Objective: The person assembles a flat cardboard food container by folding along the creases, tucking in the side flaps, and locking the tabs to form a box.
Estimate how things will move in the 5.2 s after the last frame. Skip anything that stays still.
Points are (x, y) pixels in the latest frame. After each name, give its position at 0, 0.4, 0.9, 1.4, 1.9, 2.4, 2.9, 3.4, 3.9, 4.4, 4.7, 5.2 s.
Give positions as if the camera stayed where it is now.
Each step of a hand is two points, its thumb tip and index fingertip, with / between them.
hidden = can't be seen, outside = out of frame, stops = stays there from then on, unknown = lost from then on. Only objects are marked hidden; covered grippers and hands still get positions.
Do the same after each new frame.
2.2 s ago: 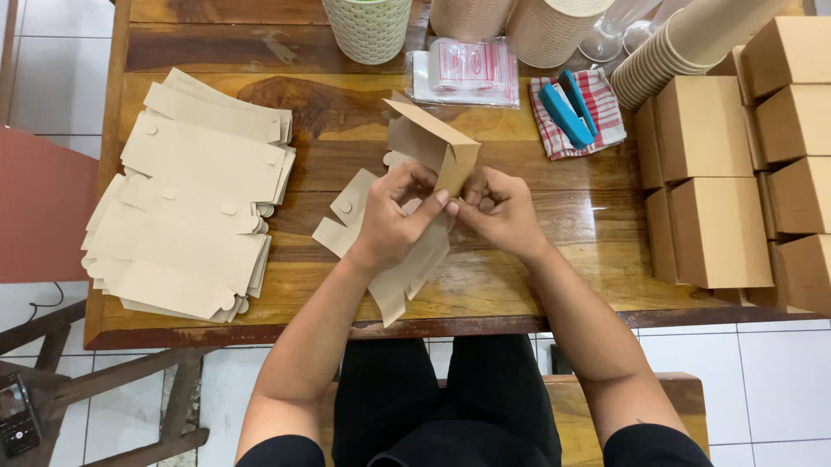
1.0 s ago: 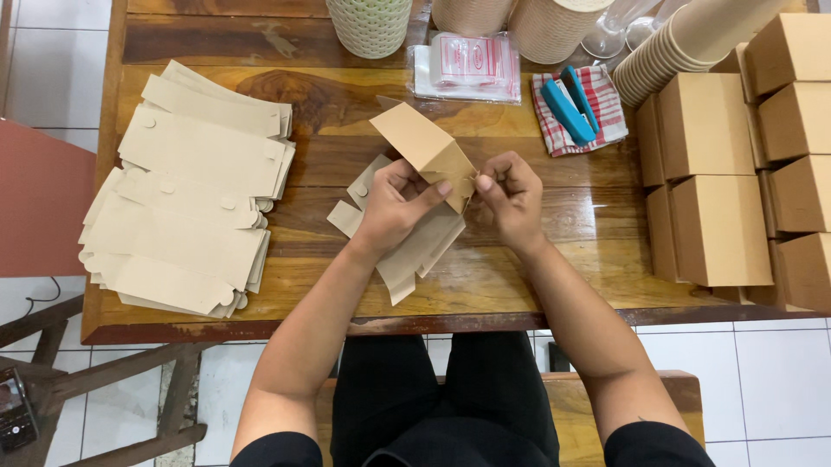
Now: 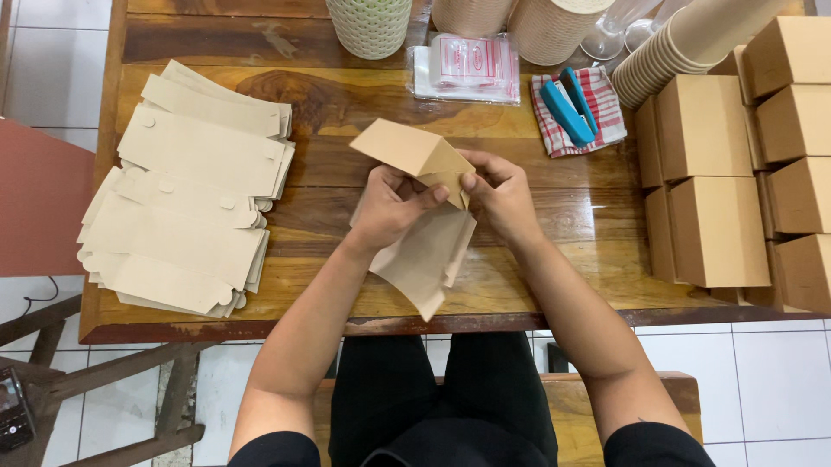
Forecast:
brown cardboard food box: (418, 195) (410, 191) (405, 184) (404, 187) (392, 192) (395, 193) (391, 191) (368, 184) (361, 179) (376, 176) (376, 171) (366, 155)
left hand: (451, 190)/(444, 166) (458, 208)/(449, 168) (471, 199)/(454, 188) (478, 204)/(452, 185) (465, 207)/(461, 189) (465, 197)/(452, 180) (460, 199)/(450, 181) (378, 177)/(388, 167) (376, 179)/(389, 194) (420, 197)/(414, 169) (444, 204)/(416, 159) (388, 170)/(376, 134)
right hand: (458, 174)/(456, 151) (456, 172)/(450, 151) (468, 168)/(460, 156) (471, 168)/(470, 153) (450, 183)/(450, 173) (456, 181)/(454, 180) (456, 185)/(454, 190) (487, 167)/(472, 181) (410, 259)/(439, 190) (421, 228)/(463, 198) (432, 211)/(458, 184) (435, 202)/(430, 206)

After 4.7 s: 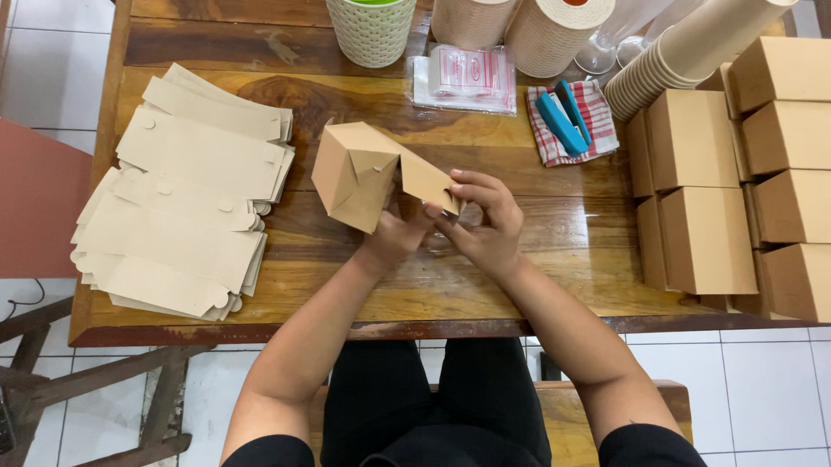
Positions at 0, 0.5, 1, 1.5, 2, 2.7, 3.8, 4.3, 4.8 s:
brown cardboard food box: (375, 176) (366, 160) (381, 182) (368, 193) (378, 160) (379, 160) (387, 157) (380, 156) (372, 167)
left hand: (442, 209)/(414, 165) (387, 175)/(376, 140) (435, 200)/(414, 173) (449, 224)/(430, 183) (458, 186)/(438, 176) (456, 183)/(443, 177) (446, 186)/(442, 180) stops
right hand: (430, 215)/(456, 190) (433, 207)/(429, 211) (442, 211)/(472, 185) (436, 215)/(450, 196) (472, 179)/(471, 170) (467, 174)/(467, 171) (471, 177)/(466, 173) (459, 180)/(458, 168) (456, 184)/(456, 180)

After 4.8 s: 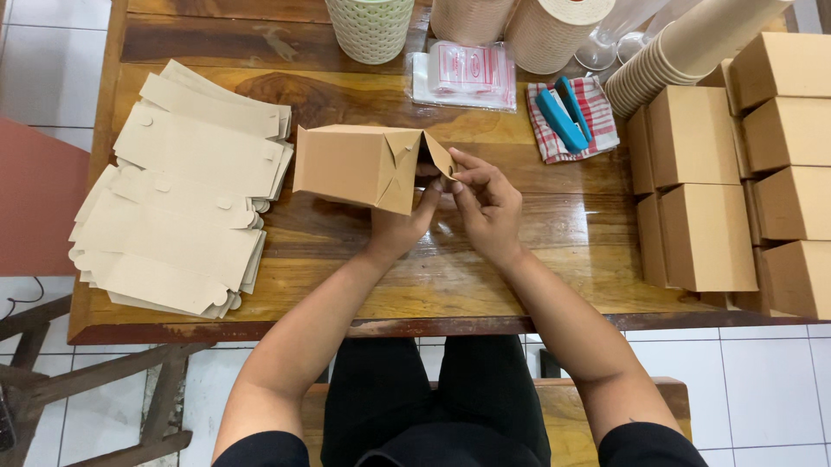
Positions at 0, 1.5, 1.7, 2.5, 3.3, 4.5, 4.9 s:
brown cardboard food box: (371, 165) (380, 160) (390, 166) (404, 189) (372, 170) (400, 165) (403, 179)
left hand: (445, 185)/(440, 175) (447, 187)/(452, 189) (455, 197)/(460, 187) (448, 232)/(445, 212) (399, 216)/(413, 187) (447, 188)/(437, 196) (465, 196)/(460, 197)
right hand: (456, 181)/(456, 178) (431, 207)/(459, 179) (430, 199)/(455, 163) (431, 189)/(457, 139) (436, 196)/(452, 174) (453, 207)/(465, 191) (468, 192)/(475, 185)

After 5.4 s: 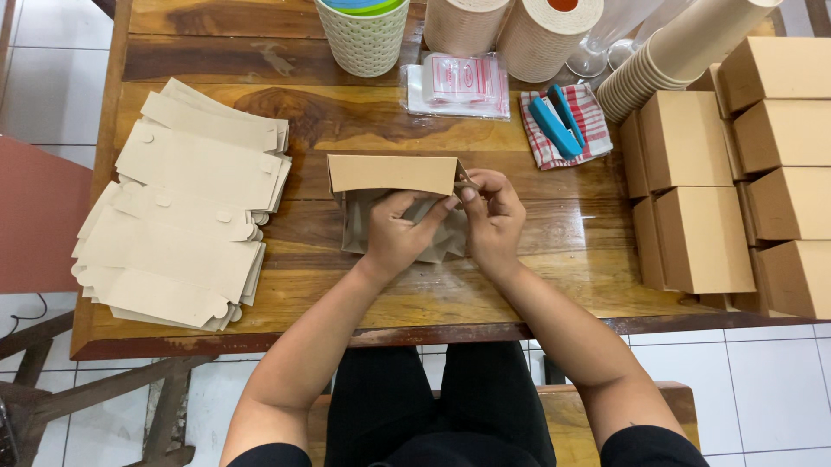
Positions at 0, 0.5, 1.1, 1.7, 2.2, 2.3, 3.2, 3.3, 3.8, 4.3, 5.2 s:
brown cardboard food box: (396, 197) (395, 193) (393, 199) (391, 197) (390, 202) (390, 200) (386, 196) (385, 195) (394, 191) (391, 185) (424, 179)
left hand: (452, 196)/(447, 192) (452, 197)/(443, 192) (445, 200)/(443, 189) (453, 200)/(451, 180) (437, 202)/(440, 189) (439, 202)/(440, 190) (434, 199)/(447, 186) (436, 195)/(453, 189) (440, 199)/(444, 201) (426, 205)/(410, 217) (389, 181)/(365, 158)
right hand: (466, 187)/(469, 184) (466, 188)/(465, 189) (457, 193)/(460, 193) (452, 193)/(456, 192) (453, 200)/(459, 197) (456, 202)/(460, 197) (442, 212)/(459, 172) (445, 212)/(458, 175) (446, 217)/(467, 179) (472, 215)/(456, 197) (416, 259)/(462, 141)

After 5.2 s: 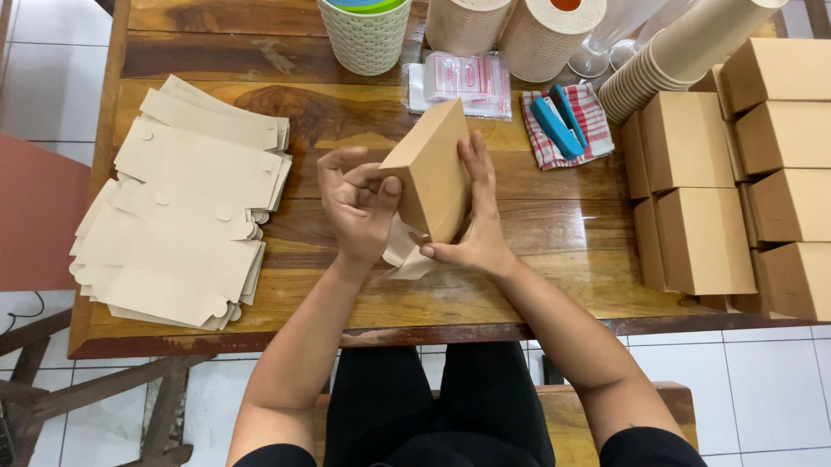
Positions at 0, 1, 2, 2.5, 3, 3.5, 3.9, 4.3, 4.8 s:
brown cardboard food box: (426, 179) (423, 181) (421, 181) (425, 180) (457, 175) (435, 185) (414, 167) (402, 174) (405, 162)
left hand: (391, 180)/(367, 157) (381, 175)/(382, 159) (384, 179)/(384, 152) (385, 174)/(382, 142) (406, 193)/(412, 159) (453, 219)/(460, 207) (447, 202)/(451, 178) (467, 215)/(455, 178) (446, 210)/(433, 161)
right hand: (417, 259)/(464, 141) (418, 260)/(450, 147) (417, 257)/(454, 151) (422, 250)/(459, 148) (495, 195)/(487, 133) (480, 207)/(470, 141) (464, 210)/(471, 165) (447, 202)/(466, 159) (431, 201)/(462, 152)

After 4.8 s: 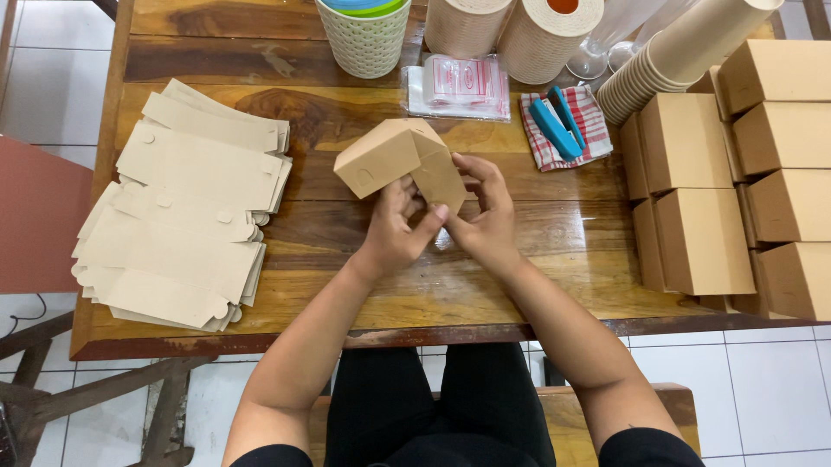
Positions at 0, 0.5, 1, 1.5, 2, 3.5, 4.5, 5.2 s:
brown cardboard food box: (403, 163) (371, 179) (370, 169) (403, 176) (393, 175) (394, 173) (405, 184) (403, 189)
left hand: (444, 211)/(431, 162) (408, 182)/(394, 159) (398, 161)/(378, 130) (431, 191)/(417, 157) (447, 204)/(437, 181) (445, 196)/(444, 167) (439, 193)/(445, 166) (447, 203)/(451, 175)
right hand: (429, 202)/(459, 153) (434, 219)/(444, 170) (451, 213)/(444, 178) (439, 210)/(452, 197) (473, 201)/(463, 205) (455, 196)/(473, 198) (470, 184)/(474, 184) (471, 186)/(477, 189)

